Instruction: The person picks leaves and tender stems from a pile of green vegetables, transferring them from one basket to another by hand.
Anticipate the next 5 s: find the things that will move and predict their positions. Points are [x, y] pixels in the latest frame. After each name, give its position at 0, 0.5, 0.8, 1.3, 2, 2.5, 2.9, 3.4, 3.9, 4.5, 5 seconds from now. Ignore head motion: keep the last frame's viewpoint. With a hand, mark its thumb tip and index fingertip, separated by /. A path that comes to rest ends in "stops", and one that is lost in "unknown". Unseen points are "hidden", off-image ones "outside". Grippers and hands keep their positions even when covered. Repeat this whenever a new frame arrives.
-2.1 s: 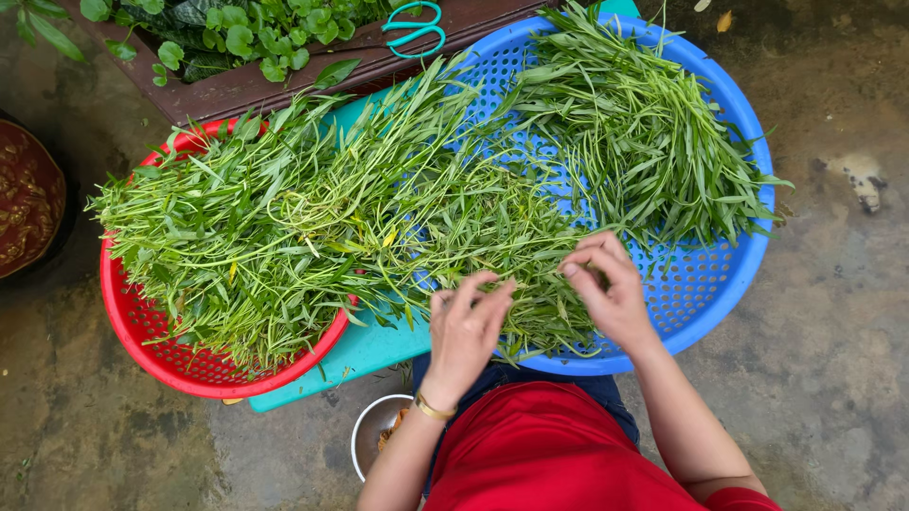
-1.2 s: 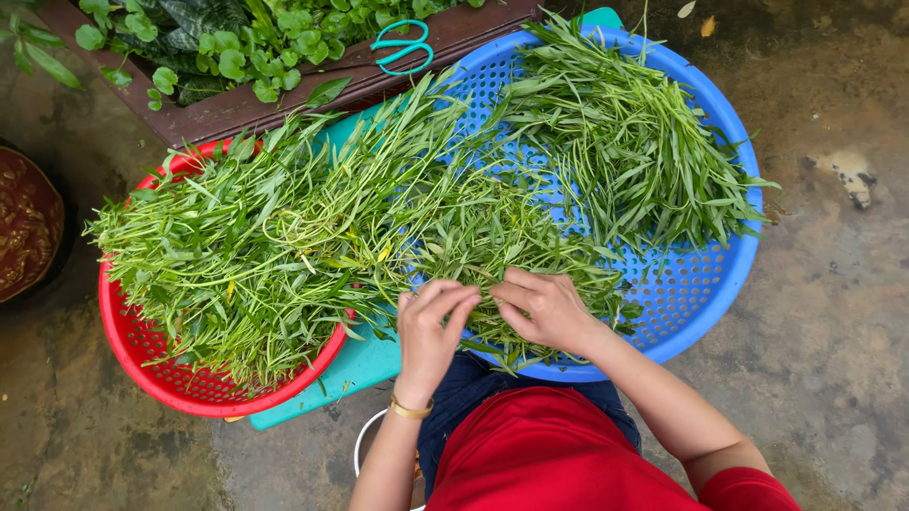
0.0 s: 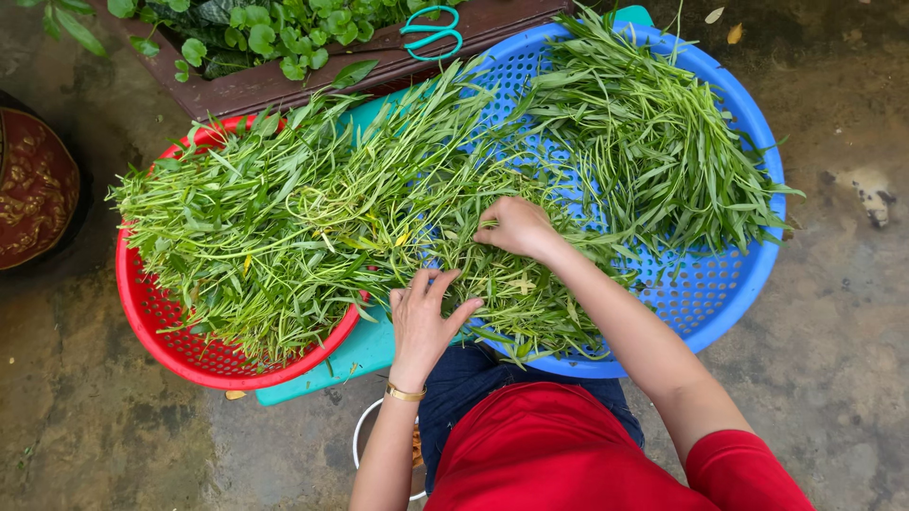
bunch of leafy water spinach tips: [554, 244] [556, 228] [557, 246] [555, 247] [595, 250] [695, 205] [644, 260] [600, 271] [588, 262] [604, 234] [587, 246]
left hand: [480, 303]/[456, 271] [471, 300]/[441, 270] [451, 280]/[440, 267] [467, 285]/[456, 261] [512, 257]/[517, 247] [487, 244]/[488, 234] [439, 238]/[434, 234] [437, 230]/[438, 231] [451, 243]/[450, 240] stops
right hand: [476, 241]/[482, 231] [484, 208]/[483, 205] [479, 257]/[470, 252] [529, 232]/[524, 227] [538, 254]/[534, 246] [745, 134]/[731, 147] [670, 193]/[654, 206] [574, 239]/[569, 245] [502, 228]/[496, 212] [574, 185]/[572, 186] [498, 244]/[484, 217]

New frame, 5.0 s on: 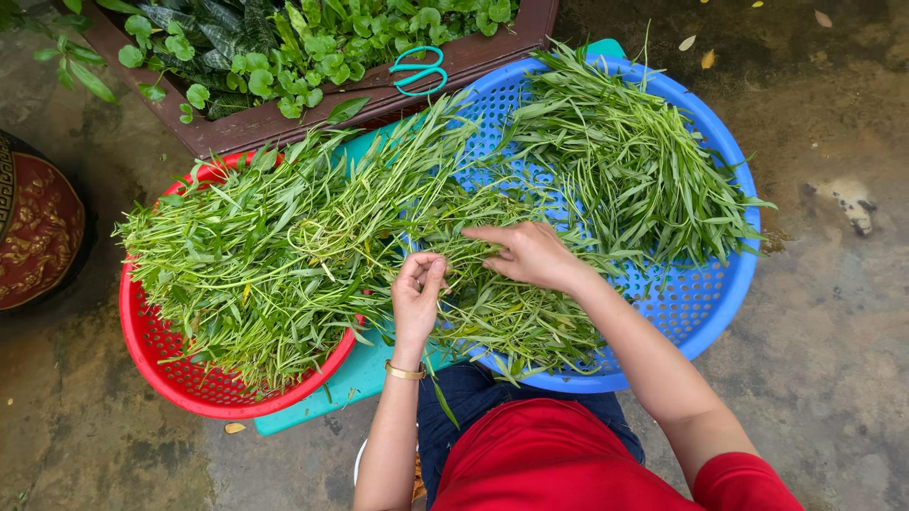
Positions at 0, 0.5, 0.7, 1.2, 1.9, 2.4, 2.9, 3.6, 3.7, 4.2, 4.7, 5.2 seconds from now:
bunch of leafy water spinach tips: [571, 258] [562, 265] [562, 261] [565, 270] [570, 294] [624, 249] [584, 302] [587, 294] [592, 294] [620, 257] [625, 253] [592, 287]
left hand: [442, 263]/[444, 262] [439, 269]/[439, 268] [447, 272]/[447, 270] [445, 312]/[435, 299] [510, 318]/[512, 321] [456, 269]/[452, 262] [497, 301]/[495, 300] [477, 269]/[472, 264] [490, 276]/[482, 268] [498, 297]/[495, 291] [430, 269]/[422, 270] [475, 287]/[470, 281]
right hand: [488, 260]/[473, 235] [485, 264]/[480, 257] [512, 218]/[503, 219] [533, 245]/[526, 250] [544, 286]/[536, 282] [632, 208]/[625, 214] [516, 309]/[508, 290] [540, 265]/[536, 252] [517, 281]/[505, 259] [616, 223]/[607, 219] [638, 216]/[628, 228] [531, 271]/[526, 257]

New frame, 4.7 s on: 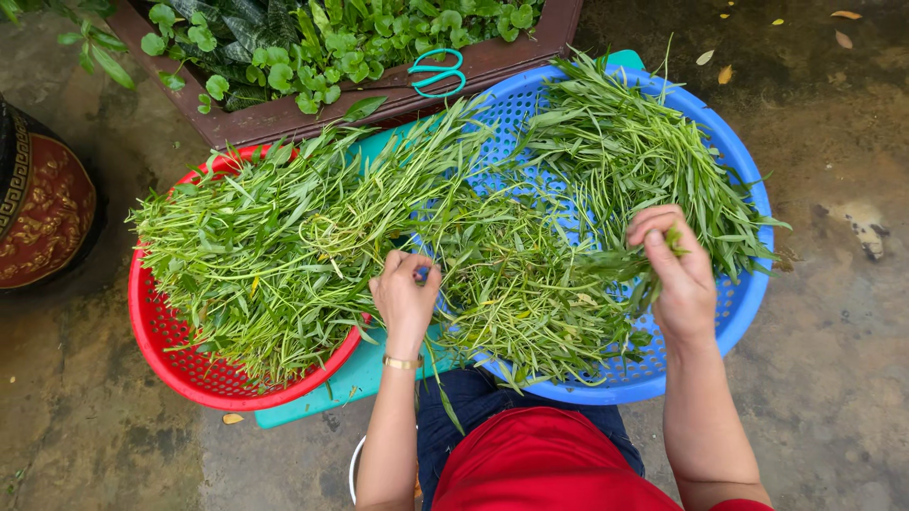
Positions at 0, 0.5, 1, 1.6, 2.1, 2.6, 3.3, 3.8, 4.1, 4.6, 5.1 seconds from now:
bunch of leafy water spinach tips: [636, 265] [601, 297] [586, 284] [586, 292] [566, 281] [626, 271] [592, 298] [631, 272] [610, 281] [556, 298] [562, 298]
left hand: [437, 270]/[429, 270] [483, 290]/[478, 284] [504, 305]/[503, 300] [456, 272]/[450, 266] [507, 302]/[505, 288] [448, 249]/[442, 235] [481, 292]/[480, 285] [432, 217]/[435, 218] [457, 249]/[456, 246] [497, 290]/[496, 275] [509, 293]/[507, 275]
right hand: [652, 229]/[641, 241] [540, 277]/[537, 264] [560, 262]/[559, 252] [505, 269]/[504, 259] [546, 260]/[543, 252] [631, 227]/[626, 229] [524, 293]/[518, 278] [630, 229]/[623, 231] [599, 243]/[593, 247] [540, 287]/[529, 272] [548, 283]/[545, 273]

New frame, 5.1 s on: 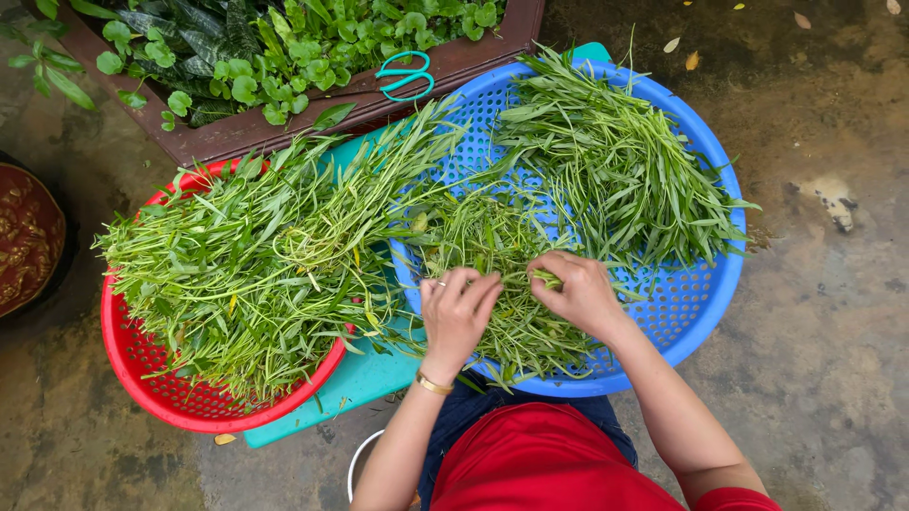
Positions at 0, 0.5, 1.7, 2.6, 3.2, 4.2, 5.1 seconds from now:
bunch of leafy water spinach tips: [551, 291] [582, 265] [577, 231] [522, 259] [538, 273] [539, 265] [565, 260]
left hand: [498, 289]/[494, 272] [494, 323]/[487, 305] [430, 293]/[429, 282] [435, 292]/[435, 283] [441, 298]/[440, 288] [451, 301]/[451, 295] [452, 259]/[447, 254]
right hand: [536, 277]/[532, 267] [566, 224]/[566, 225] [549, 199]/[553, 202] [489, 240]/[485, 238] [480, 278]/[474, 269] [505, 261]/[504, 256] [535, 231]/[528, 228]

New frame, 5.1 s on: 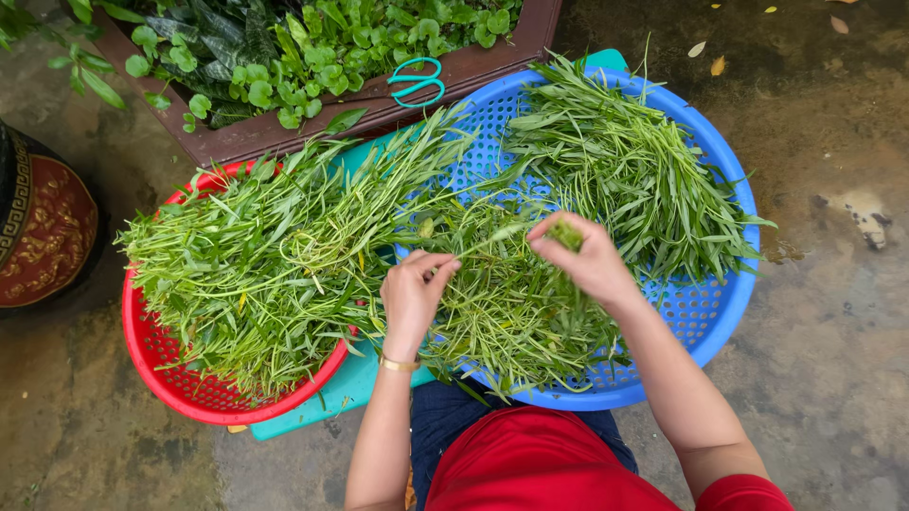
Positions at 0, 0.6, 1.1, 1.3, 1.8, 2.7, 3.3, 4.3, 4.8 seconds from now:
bunch of leafy water spinach tips: [568, 270] [592, 251] [592, 266] [584, 269] [570, 275] [561, 287] [554, 298] [552, 297] [543, 295]
tangled clump of long green stems: [362, 212] [362, 212] [348, 220] [315, 199] [332, 222] [301, 210] [334, 210] stops
long water spinach stem: hidden hidden hidden hidden hidden hidden [348, 279] [453, 267] [484, 274]
left hand: [456, 266]/[451, 261] [452, 274]/[437, 250] [326, 258]/[321, 240] [252, 225]/[244, 218] [251, 272]/[235, 260] [224, 274]/[240, 262] [306, 282]/[305, 300] [403, 298]/[410, 285] [443, 300]/[446, 289]
right hand: [538, 240]/[532, 237] [573, 227]/[568, 220] [583, 228]/[577, 231] [570, 234]/[563, 238] [557, 240]/[551, 244] [541, 257]/[536, 261] [534, 269]/[531, 275] [502, 308]/[459, 296] [502, 288]/[500, 281]

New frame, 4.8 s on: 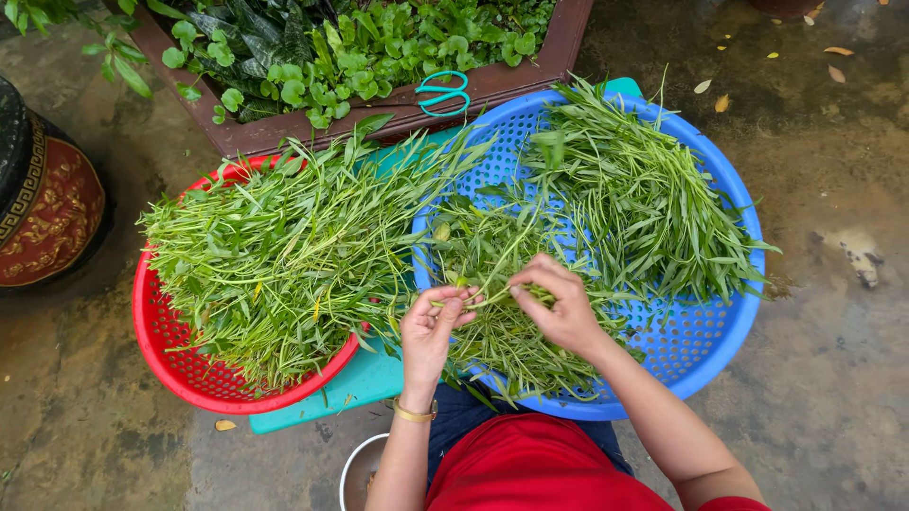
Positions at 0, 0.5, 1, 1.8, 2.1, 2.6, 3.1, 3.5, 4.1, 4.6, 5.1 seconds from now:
bunch of leafy water spinach tips: [554, 301] [589, 285] [559, 299] [582, 305] [589, 309] [656, 272] [663, 272] [602, 285] [572, 296] [559, 298] [559, 254]
long water spinach stem: [497, 277] [485, 272] [490, 310] [503, 283] [505, 292] [534, 294] hidden hidden hidden hidden hidden
water spinach stem with a yellow leaf: hidden hidden hidden hidden hidden hidden hidden [375, 326] [331, 272] [351, 198] [478, 174]
left hand: [455, 300]/[459, 290] [455, 304]/[455, 290] [459, 328]/[462, 315] [482, 319]/[472, 307] [475, 318]/[468, 305] [510, 319]/[508, 307] [460, 326]/[463, 305] [362, 345]/[354, 340] [346, 298]/[346, 295] [372, 226]/[381, 231] [480, 187]/[489, 194]
right hand: [515, 291]/[513, 285] [560, 256]/[558, 251] [529, 285]/[523, 276] [532, 284]/[523, 267] [548, 309]/[516, 270] [643, 238]/[637, 228] [684, 232]/[673, 232] [616, 246]/[606, 248] [562, 265]/[558, 275] [520, 280]/[518, 272] [534, 234]/[533, 234]

